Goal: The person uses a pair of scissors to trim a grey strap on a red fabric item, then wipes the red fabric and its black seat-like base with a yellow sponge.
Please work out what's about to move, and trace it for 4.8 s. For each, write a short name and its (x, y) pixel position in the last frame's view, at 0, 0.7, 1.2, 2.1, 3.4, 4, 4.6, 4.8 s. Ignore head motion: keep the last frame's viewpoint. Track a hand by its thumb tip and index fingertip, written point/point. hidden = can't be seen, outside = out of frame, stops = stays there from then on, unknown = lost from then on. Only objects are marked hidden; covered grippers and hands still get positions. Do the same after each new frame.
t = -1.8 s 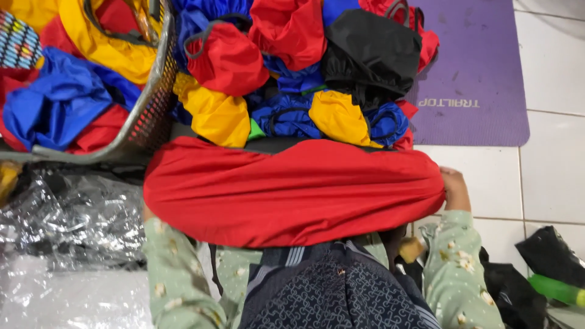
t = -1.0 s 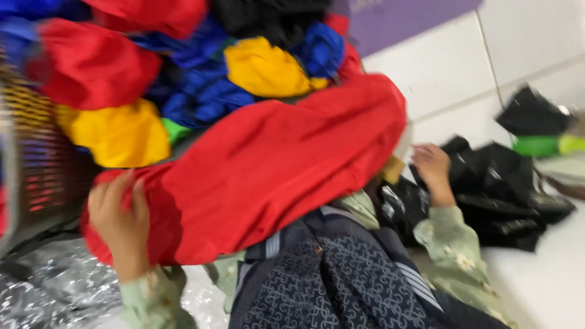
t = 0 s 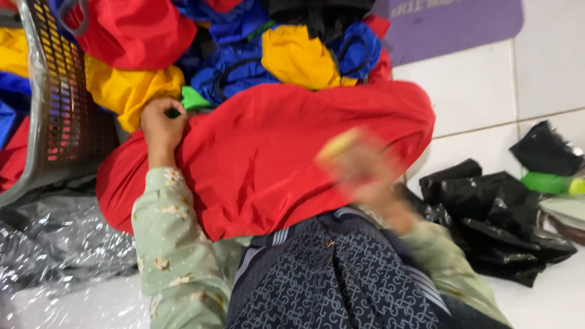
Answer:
red fabric cover with grey trim: (270, 157) (250, 159) (261, 154) (258, 158) (244, 163) (234, 171) (240, 177) (252, 179)
yellow sponge: (340, 149) (342, 132) (409, 124) (398, 190) (432, 99) (397, 83) (344, 94) (323, 107)
left hand: (190, 114)/(187, 113) (226, 109)/(208, 103) (255, 115)/(253, 110) (302, 124)/(297, 90) (228, 105)/(230, 95) (231, 113)/(235, 117) (223, 99)/(225, 103) (226, 103)/(229, 107)
right hand: (352, 157)/(352, 155) (323, 148)/(329, 121) (400, 130)/(412, 126) (401, 184)/(412, 181) (408, 99)/(428, 84) (378, 88)/(390, 71) (346, 98)/(338, 93) (332, 99)/(331, 91)

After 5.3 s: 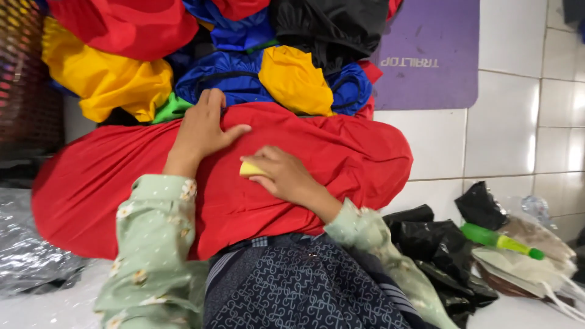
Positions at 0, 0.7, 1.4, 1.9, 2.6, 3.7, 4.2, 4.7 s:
red fabric cover with grey trim: (229, 181) (231, 186) (229, 184) (232, 182) (232, 180) (237, 184) (240, 184) (232, 182)
yellow sponge: (253, 168) (328, 167) (434, 186) (379, 165) (432, 179) (408, 187) (374, 185) (328, 184)
left hand: (248, 131)/(225, 109) (232, 119)/(225, 117) (230, 116)/(222, 116) (226, 116)/(218, 116) (228, 113)/(220, 113) (323, 232)/(322, 194) (320, 247)/(296, 242) (322, 256)/(293, 253)
right hand: (255, 167)/(256, 159) (325, 174)/(329, 163) (419, 181)/(438, 170) (372, 173)/(385, 165) (419, 183)/(427, 169) (401, 188)/(414, 184) (369, 191)/(376, 187) (335, 182)/(332, 179)

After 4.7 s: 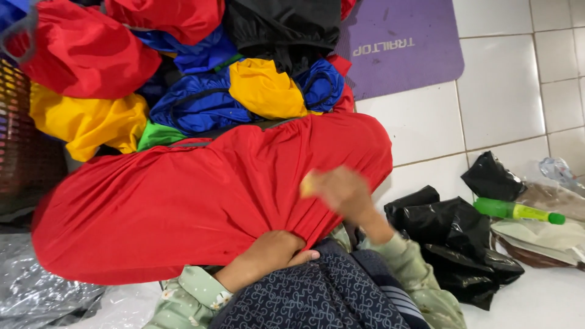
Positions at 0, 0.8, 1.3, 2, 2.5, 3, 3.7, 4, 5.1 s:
red fabric cover with grey trim: (219, 196) (221, 202) (225, 199) (231, 201) (239, 191) (235, 184) (236, 191) (235, 185) (243, 186)
yellow sponge: (310, 185) (296, 119) (280, 86) (265, 127) (264, 107) (256, 92) (233, 142) (217, 154) (114, 221)
left hand: (317, 256)/(290, 258) (316, 256)/(291, 262) (292, 226)/(281, 233) (196, 150)/(193, 145) (196, 131)/(193, 130) (192, 127)/(190, 125) (230, 147)/(222, 116) (221, 161)/(214, 143) (135, 222)/(104, 227)
right hand: (316, 181)/(314, 179) (293, 131)/(290, 118) (273, 91)/(280, 78) (269, 135)/(265, 125) (263, 117)/(264, 99) (248, 106)/(255, 85) (232, 140)/(239, 133) (230, 171)/(237, 152) (238, 159)/(246, 155)

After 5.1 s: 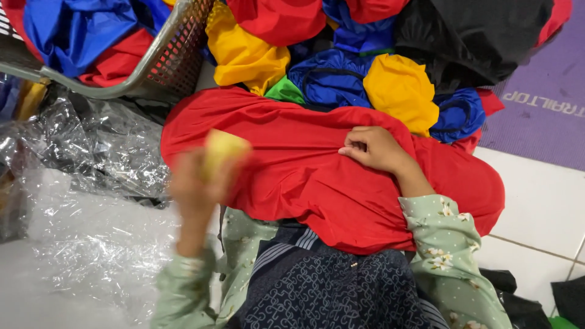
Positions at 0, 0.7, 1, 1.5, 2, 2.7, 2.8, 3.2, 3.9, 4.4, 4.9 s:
red fabric cover with grey trim: (329, 175) (327, 174) (322, 172) (314, 166) (309, 171) (295, 170) (296, 170) (295, 168) (295, 169) stops
yellow sponge: (224, 154) (295, 190) (119, 162) (292, 187) (420, 209) (365, 233) (337, 235) (462, 229) (371, 201) (437, 164) (490, 160)
left hand: (238, 162)/(215, 154) (290, 190)/(268, 176) (141, 158)/(125, 162) (289, 193)/(287, 178) (295, 226)/(294, 225) (311, 204)/(303, 179) (305, 190)/(296, 185) (296, 176)/(287, 175) (309, 215)/(292, 191) (306, 218)/(297, 194) (304, 224)/(298, 192)
right hand: (341, 150)/(349, 150) (339, 151)/(347, 151) (339, 151)/(347, 150) (298, 196)/(297, 172) (413, 216)/(438, 212) (383, 237)/(394, 231) (350, 240)/(354, 232) (452, 230)/(462, 231) (377, 205)/(395, 200) (421, 174)/(438, 175) (473, 165)/(494, 166)

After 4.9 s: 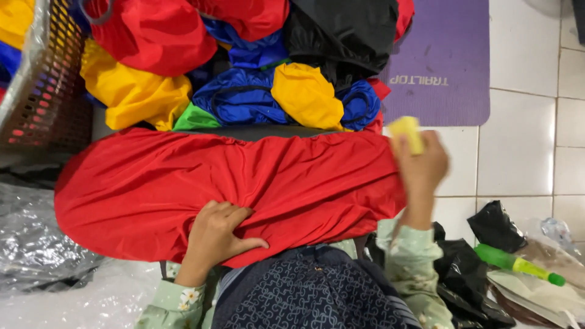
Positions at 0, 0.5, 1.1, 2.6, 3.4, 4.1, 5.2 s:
red fabric cover with grey trim: (236, 194) (240, 195) (237, 186) (229, 191) (231, 182) (223, 185) (133, 144)
yellow sponge: (406, 134) (369, 122) (393, 188) (411, 184) (411, 95) (392, 135) (370, 130)
left hand: (266, 244)/(251, 215) (252, 218)/(249, 206) (236, 170)/(229, 163) (279, 193)/(268, 164) (298, 200)/(297, 183) (139, 196)/(100, 168) outside
right hand: (395, 142)/(411, 139) (358, 131)/(374, 130) (387, 190)/(398, 190) (408, 189)/(412, 188) (411, 96)/(418, 98) (392, 146)/(396, 135) (357, 119)/(363, 106)

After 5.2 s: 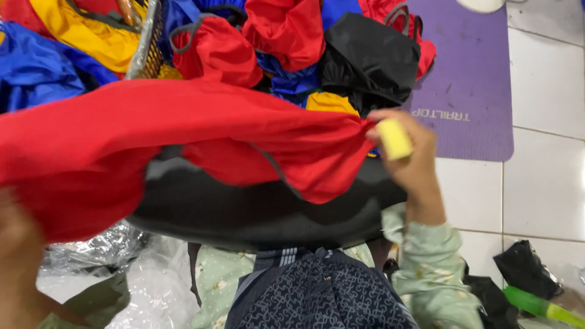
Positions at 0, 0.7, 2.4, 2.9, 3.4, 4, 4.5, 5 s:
red fabric cover with grey trim: (183, 137) (294, 215) (296, 108) (293, 158) (277, 176) (271, 172) (269, 177) (274, 184)
yellow sponge: (394, 139) (490, 231) (582, 213) (501, 184) (426, 230) (399, 209) (400, 198) (437, 213)
left hand: (23, 178)/(14, 168) (176, 242)/(166, 208) unknown
right hand: (382, 128)/(387, 117) (462, 216)/(457, 213) (548, 193)/(528, 181) (474, 172)/(477, 184) (410, 229)/(411, 225) (405, 198)/(405, 192) (403, 190)/(409, 185) (420, 206)/(435, 201)

